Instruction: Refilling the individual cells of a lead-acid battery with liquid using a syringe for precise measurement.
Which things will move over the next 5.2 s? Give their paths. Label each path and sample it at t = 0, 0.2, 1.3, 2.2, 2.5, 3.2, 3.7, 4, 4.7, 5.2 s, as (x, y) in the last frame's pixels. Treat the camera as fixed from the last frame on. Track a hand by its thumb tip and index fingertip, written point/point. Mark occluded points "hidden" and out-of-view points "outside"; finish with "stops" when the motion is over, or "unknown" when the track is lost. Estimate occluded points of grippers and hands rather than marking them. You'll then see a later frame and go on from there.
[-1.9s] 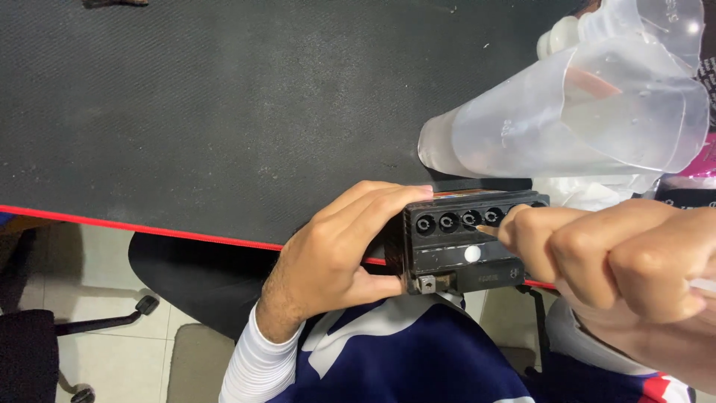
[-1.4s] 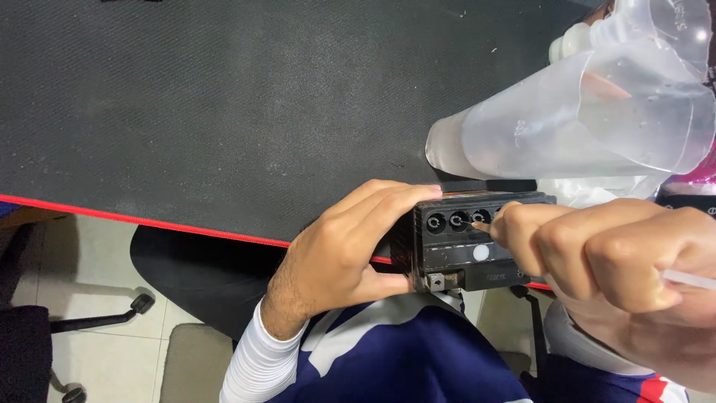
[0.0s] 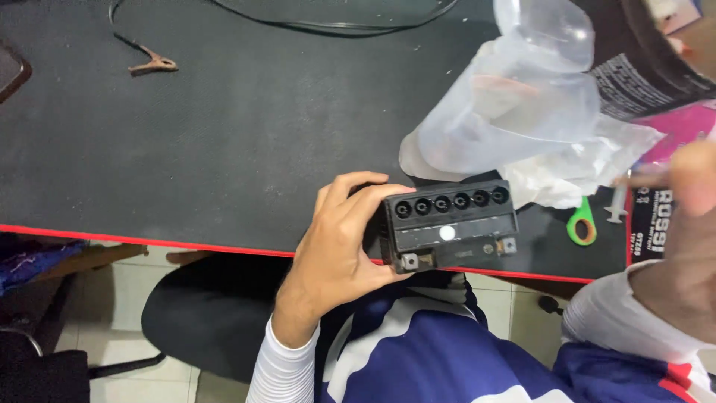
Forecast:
thin clear plastic syringe with needle: (666, 180) (675, 86) hidden hidden hidden hidden hidden hidden hidden hidden
small black battery with six open cells: (450, 228) (455, 226) (473, 229) stops
left hand: (421, 263)/(411, 194) (429, 287)/(410, 195) (547, 103)/(551, 135) (576, 115)/(558, 136) (566, 90)/(563, 117) (574, 109)/(573, 106) (552, 102)/(544, 99) (555, 100)/(557, 114) (591, 98)/(581, 107) (587, 118)/(587, 113)
right hand: (706, 197)/(705, 197) outside/(699, 82) (550, 123)/(557, 109) (517, 121)/(538, 128) (563, 99)/(563, 98) (551, 89)/(565, 85) (532, 114)/(541, 89) (533, 119)/(588, 108) (539, 123)/(543, 109) (545, 128)/(537, 113)

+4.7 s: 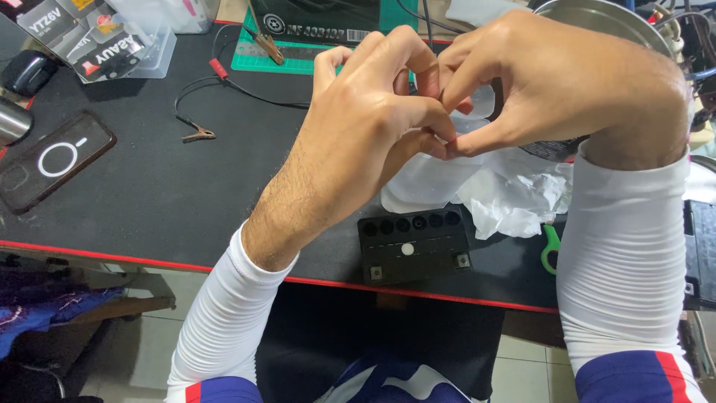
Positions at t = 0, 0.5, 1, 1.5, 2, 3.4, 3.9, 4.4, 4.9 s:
left hand: (459, 138)/(450, 143) (460, 151)/(451, 146) (460, 143)/(453, 139) (456, 142)/(441, 139) (456, 110)/(430, 114) (441, 113)/(423, 129) (458, 118)/(433, 123) (463, 112)/(452, 114) (458, 112)/(444, 114)
right hand: (440, 158)/(441, 149) (445, 162)/(437, 151) (446, 155)/(430, 143) (441, 161)/(442, 146) (442, 163)/(463, 140) (433, 148)/(464, 139) (437, 151)/(464, 138) (430, 156)/(478, 133) (427, 154)/(466, 132)

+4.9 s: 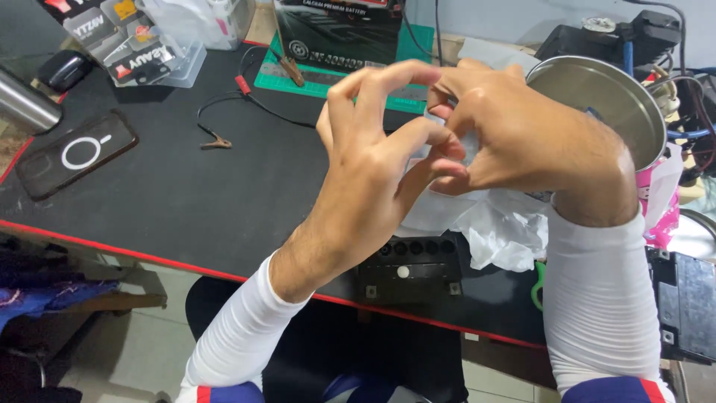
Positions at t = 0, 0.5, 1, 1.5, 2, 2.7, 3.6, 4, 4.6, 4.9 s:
thin clear plastic syringe with needle: hidden (456, 158) (457, 159) (457, 164) (465, 169) (458, 161) (474, 135) (488, 132) (497, 129) (545, 132)
left hand: (463, 149)/(451, 149) (465, 156)/(453, 153) (469, 161)/(463, 157) (474, 157)/(468, 161) (495, 172)/(486, 159) (485, 165)/(470, 165) (408, 183)/(393, 145) (437, 180)/(438, 152) (491, 169)/(476, 156) (401, 286)/(377, 174)
right hand: (432, 182)/(470, 166) (430, 187)/(460, 177) (438, 183)/(462, 175) (445, 180)/(444, 144) (441, 181)/(455, 164) (448, 180)/(452, 172) (462, 157)/(467, 131) (471, 151)/(484, 129) (481, 133)/(473, 135) (596, 115)/(575, 109)

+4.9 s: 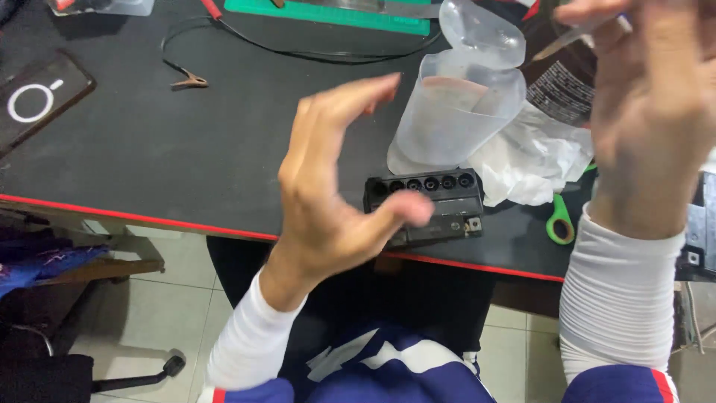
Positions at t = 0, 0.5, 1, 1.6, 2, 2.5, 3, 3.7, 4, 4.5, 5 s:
thin clear plastic syringe with needle: (587, 27) (576, 116) (501, 155) (484, 156) (479, 154) (473, 154) (467, 153) (476, 152) (474, 152) (474, 150) (459, 140)
left hand: (431, 217)/(390, 88) (405, 253)/(394, 174) (392, 239)/(390, 176) stops
right hand: outside (684, 96)/(673, 119) (543, 154)/(564, 154) (503, 147)/(534, 159) (482, 156)/(523, 159) (469, 158)/(507, 163) (464, 165)/(502, 162) (473, 149)/(505, 164) (473, 150)/(504, 163) (473, 147)/(504, 161) (468, 96)/(501, 163)

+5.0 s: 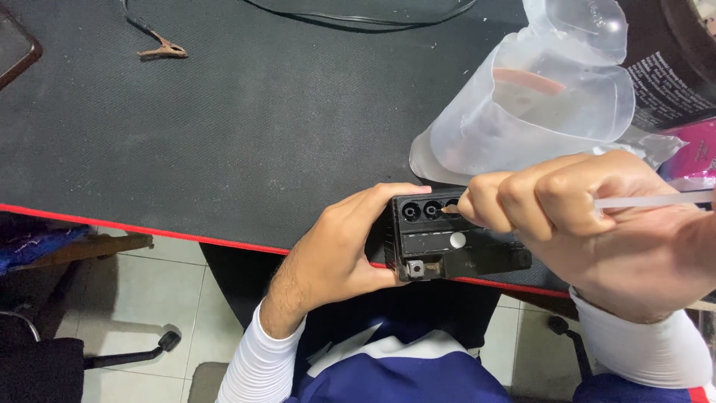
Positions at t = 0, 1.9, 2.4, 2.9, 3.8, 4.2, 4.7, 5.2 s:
thin clear plastic syringe with needle: (582, 204) (631, 194) outside (698, 85) hidden hidden hidden hidden
small black battery with six open cells: (460, 234) (460, 229) (484, 231) stops
left hand: (420, 266)/(425, 194) (428, 275)/(413, 193) (447, 307)/(408, 155) outside (570, 101)/(602, 111) (606, 82)/(619, 90) (618, 96)/(588, 99) (623, 112)/(542, 104)
right hand: outside/(611, 218) outside outside outside/(619, 131) (538, 123)/(577, 94) (551, 112)/(600, 81) (552, 121)/(575, 101) (543, 115)/(551, 131)

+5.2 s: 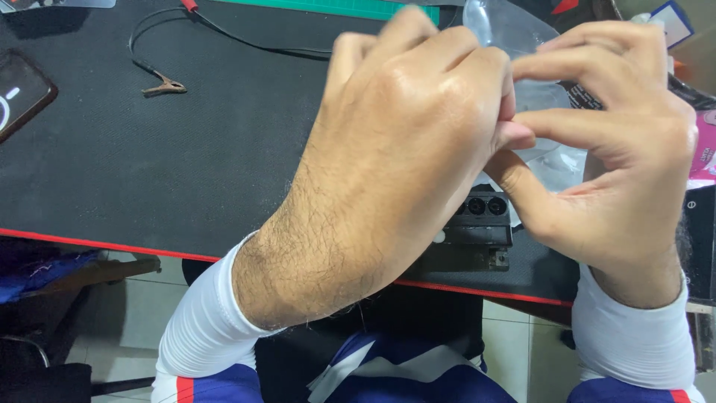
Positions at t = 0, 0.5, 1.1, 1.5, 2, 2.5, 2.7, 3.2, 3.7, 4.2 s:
thin clear plastic syringe with needle: hidden hidden hidden (519, 90) (549, 76) (556, 62) (554, 66) (538, 100) (558, 62) (578, 74)
left hand: (540, 118)/(471, 115) (513, 137)/(465, 133) (530, 119)/(481, 103) (523, 70)/(491, 100) (551, 68)/(529, 85) (518, 100)/(501, 116) (525, 92)/(501, 108) (540, 106)/(520, 110) (556, 90)/(520, 90) (577, 78)/(521, 107)
right hand: (486, 125)/(494, 138) (482, 121)/(484, 135) (477, 122)/(480, 129) (473, 123)/(492, 135) (477, 127)/(486, 141) (485, 138)/(475, 130) (487, 125)/(485, 138) (465, 154)/(528, 79) (473, 136)/(518, 99) (480, 155)/(499, 144)

